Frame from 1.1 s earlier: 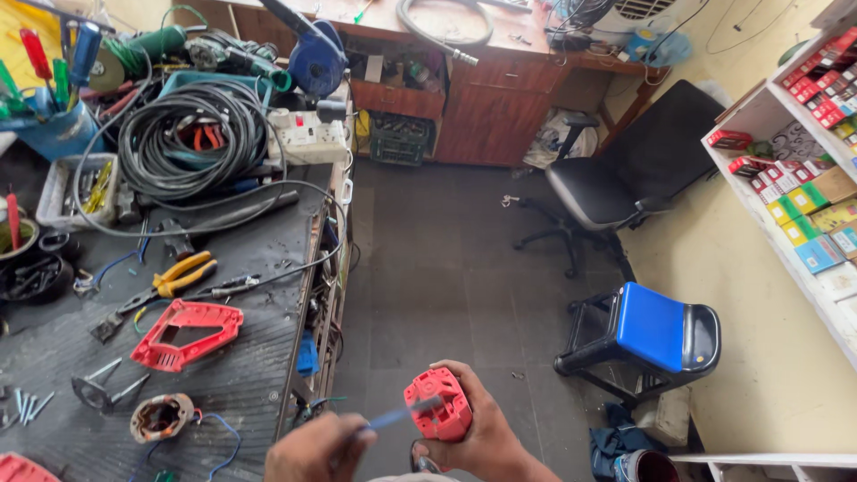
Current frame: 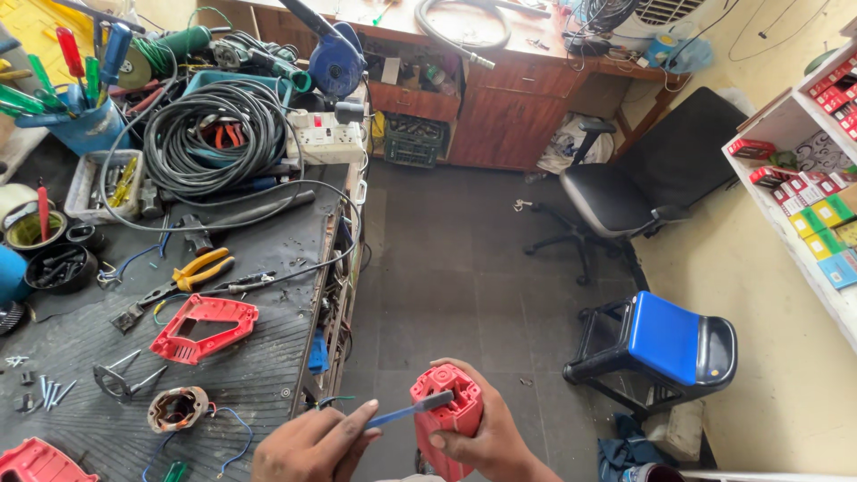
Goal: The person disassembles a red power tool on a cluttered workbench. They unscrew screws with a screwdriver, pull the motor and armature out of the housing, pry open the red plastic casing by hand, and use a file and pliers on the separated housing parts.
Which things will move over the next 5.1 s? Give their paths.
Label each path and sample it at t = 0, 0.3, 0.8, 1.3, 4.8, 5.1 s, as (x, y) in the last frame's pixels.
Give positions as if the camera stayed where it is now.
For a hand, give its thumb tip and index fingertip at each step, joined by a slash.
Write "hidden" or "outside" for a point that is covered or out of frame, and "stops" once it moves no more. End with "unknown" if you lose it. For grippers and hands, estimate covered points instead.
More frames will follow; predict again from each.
red plastic motor housing: (449, 416) (454, 403) (430, 407) (405, 429) (407, 436) (463, 410)
blue toothbrush: (399, 414) (409, 417) (397, 424) (378, 449) hidden (302, 408)
left hand: (373, 435)/(372, 402) (378, 438)/(399, 400) (381, 444)/(391, 412) (381, 455)/(383, 430) unknown
right hand: (436, 440)/(437, 367) (430, 432)/(453, 360) (426, 431)/(437, 370) (414, 438)/(411, 388) (415, 431)/(410, 420) (456, 404)/(455, 379)

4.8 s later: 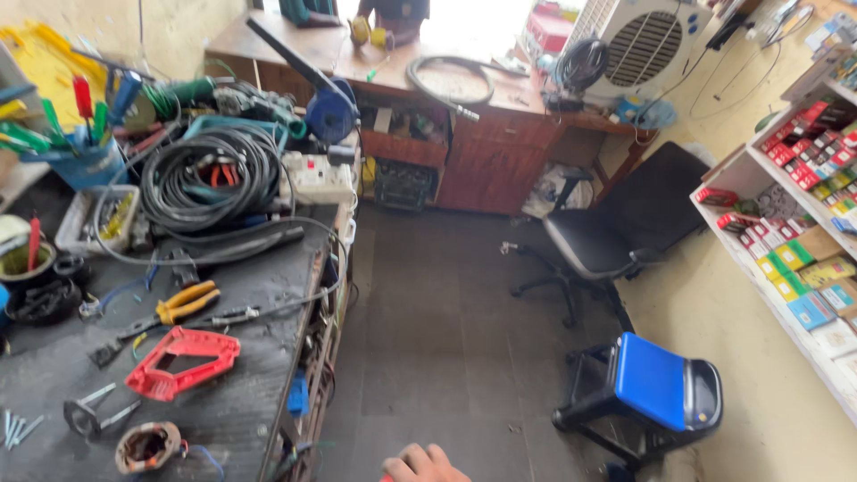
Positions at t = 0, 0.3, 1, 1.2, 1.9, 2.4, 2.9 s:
red plastic motor housing: (387, 478) (444, 450) (411, 465) outside outside outside outside
blue toothbrush: hidden (279, 448) (361, 473) outside outside outside outside
right hand: (395, 473)/(391, 461) (439, 443)/(438, 418) (402, 461)/(405, 453) outside/(406, 455) outside/(322, 421) (365, 449)/(369, 465) (360, 470)/(360, 468)

